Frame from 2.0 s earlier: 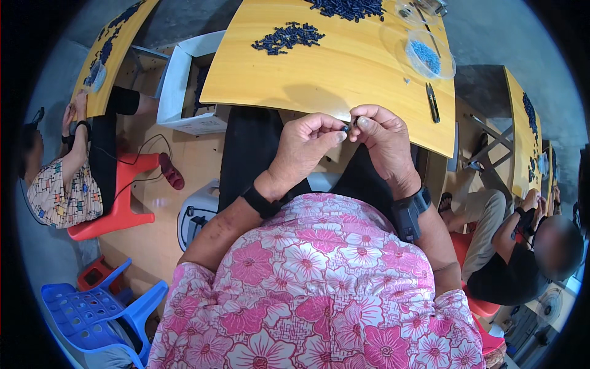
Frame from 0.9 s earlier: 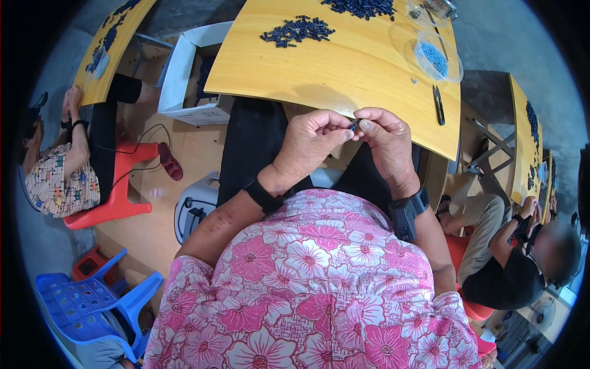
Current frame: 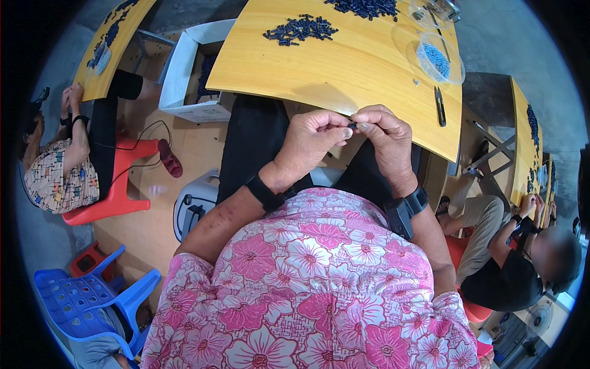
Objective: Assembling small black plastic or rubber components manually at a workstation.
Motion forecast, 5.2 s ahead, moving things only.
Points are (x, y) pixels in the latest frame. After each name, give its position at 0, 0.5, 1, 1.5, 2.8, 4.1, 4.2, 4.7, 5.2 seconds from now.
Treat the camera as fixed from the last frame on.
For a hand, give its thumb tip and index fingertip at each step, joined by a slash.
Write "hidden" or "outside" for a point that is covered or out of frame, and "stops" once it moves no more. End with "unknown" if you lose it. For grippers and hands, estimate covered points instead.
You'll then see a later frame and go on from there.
small black plastic component: (352, 125) (352, 114) (351, 118) (353, 109) hidden hidden hidden (349, 86) (346, 91)
left hand: (347, 132)/(350, 129) (347, 122)/(349, 120) (347, 124)/(350, 122) (346, 113)/(347, 109) (340, 106)/(340, 102) (342, 110)/(343, 105) (343, 112)/(343, 108) (340, 89)/(340, 85) (342, 94)/(340, 91)
right hand: (360, 126)/(353, 120) (358, 124)/(353, 110) (357, 124)/(354, 114) (360, 115)/(356, 105) (328, 55)/(325, 50) (330, 64)/(327, 66) (334, 65)/(330, 66) (354, 88)/(347, 83) (350, 90)/(346, 88)

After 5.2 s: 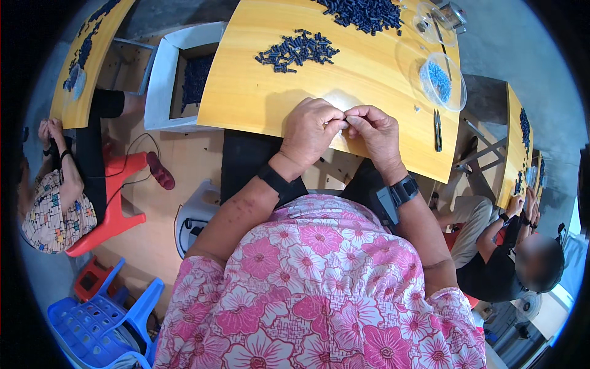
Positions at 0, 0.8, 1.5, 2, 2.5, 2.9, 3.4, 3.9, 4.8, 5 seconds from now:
right hand: (350, 118)/(346, 115) (355, 111)/(351, 107) (314, 78)/(312, 71) (313, 88)/(309, 86) (361, 67)/(338, 72) (342, 74)/(325, 80) (339, 92)/(333, 92) (354, 120)/(350, 113) stops

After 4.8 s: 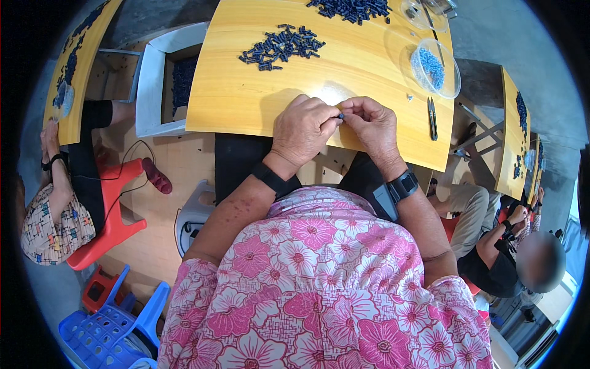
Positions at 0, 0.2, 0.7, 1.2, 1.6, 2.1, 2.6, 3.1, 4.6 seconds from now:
right hand: (344, 114)/(342, 106) (347, 110)/(342, 105) (312, 78)/(306, 73) (304, 90)/(298, 84) (318, 84)/(307, 84) (334, 62)/(312, 72) (355, 62)/(335, 67) (313, 76)/(305, 82) (352, 76)/(339, 78)

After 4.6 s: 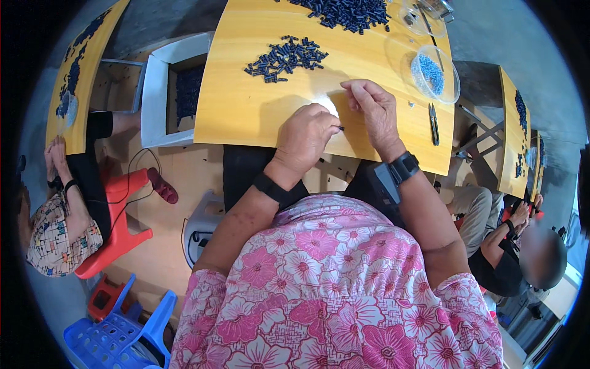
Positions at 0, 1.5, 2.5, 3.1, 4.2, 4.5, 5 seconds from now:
small black plastic component: (340, 128) (339, 114) stops
left hand: (335, 130)/(335, 125) (332, 120)/(330, 114) stops
right hand: (354, 86)/(342, 89) (344, 117)/(339, 112) (343, 120)/(341, 114) (343, 118)/(339, 112) stops

